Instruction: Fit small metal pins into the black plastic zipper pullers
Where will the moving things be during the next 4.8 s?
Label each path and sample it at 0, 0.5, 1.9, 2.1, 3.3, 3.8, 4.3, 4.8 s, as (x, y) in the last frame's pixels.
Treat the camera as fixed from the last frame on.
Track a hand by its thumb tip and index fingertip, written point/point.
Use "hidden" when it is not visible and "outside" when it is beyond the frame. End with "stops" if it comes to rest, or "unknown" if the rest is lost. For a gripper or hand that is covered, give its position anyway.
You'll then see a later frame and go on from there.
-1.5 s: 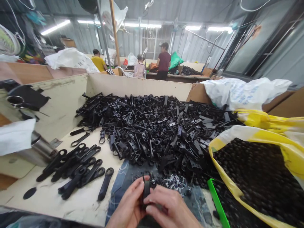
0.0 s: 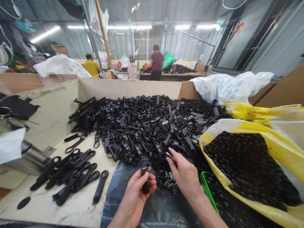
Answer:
black plastic zipper puller with ring end: (145, 180) (135, 201) (148, 219) (146, 215) (123, 210) (137, 195) (130, 190) (127, 197)
narrow black plastic puller piece: (171, 158) (167, 173) hidden hidden (166, 215) (162, 201) (151, 196) (159, 197)
small metal pin: hidden hidden hidden hidden hidden hidden (145, 186) (144, 194)
left hand: (149, 173)/(149, 168) (144, 189)/(141, 189) (143, 226)/(151, 218) (137, 221)/(145, 203) (130, 208)/(131, 213) (137, 193)/(137, 194) (130, 190)/(131, 192) (137, 193)/(137, 200)
right hand: (170, 157)/(167, 149) (165, 171)/(162, 173) (152, 215)/(147, 203) (147, 207)/(143, 199) (154, 207)/(150, 206) (155, 195)/(153, 199) (147, 190)/(145, 193) (147, 193)/(145, 199)

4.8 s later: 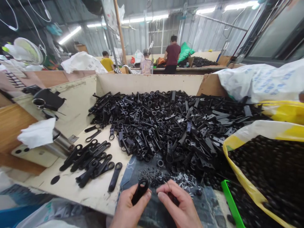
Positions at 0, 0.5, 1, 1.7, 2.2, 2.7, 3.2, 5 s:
black plastic zipper puller with ring end: (140, 192) (144, 199) (148, 198) (156, 205) (157, 204) (156, 202) (150, 199) (131, 181)
narrow black plastic puller piece: (173, 199) (177, 210) (180, 213) (183, 217) (178, 214) hidden hidden hidden
small metal pin: (157, 192) (157, 203) (161, 202) hidden hidden hidden hidden hidden
left hand: (150, 190)/(149, 197) (157, 200)/(154, 207) (158, 197)/(156, 205) (162, 219)/(166, 210) (159, 216)/(155, 195) (154, 208)/(156, 197) (154, 199)/(158, 201) (138, 182)/(137, 182)
right hand: (160, 192)/(158, 197) (160, 201)/(158, 207) (164, 203)/(160, 204) (164, 208)/(163, 206) (161, 206)/(160, 204) (164, 212)/(155, 206) unknown

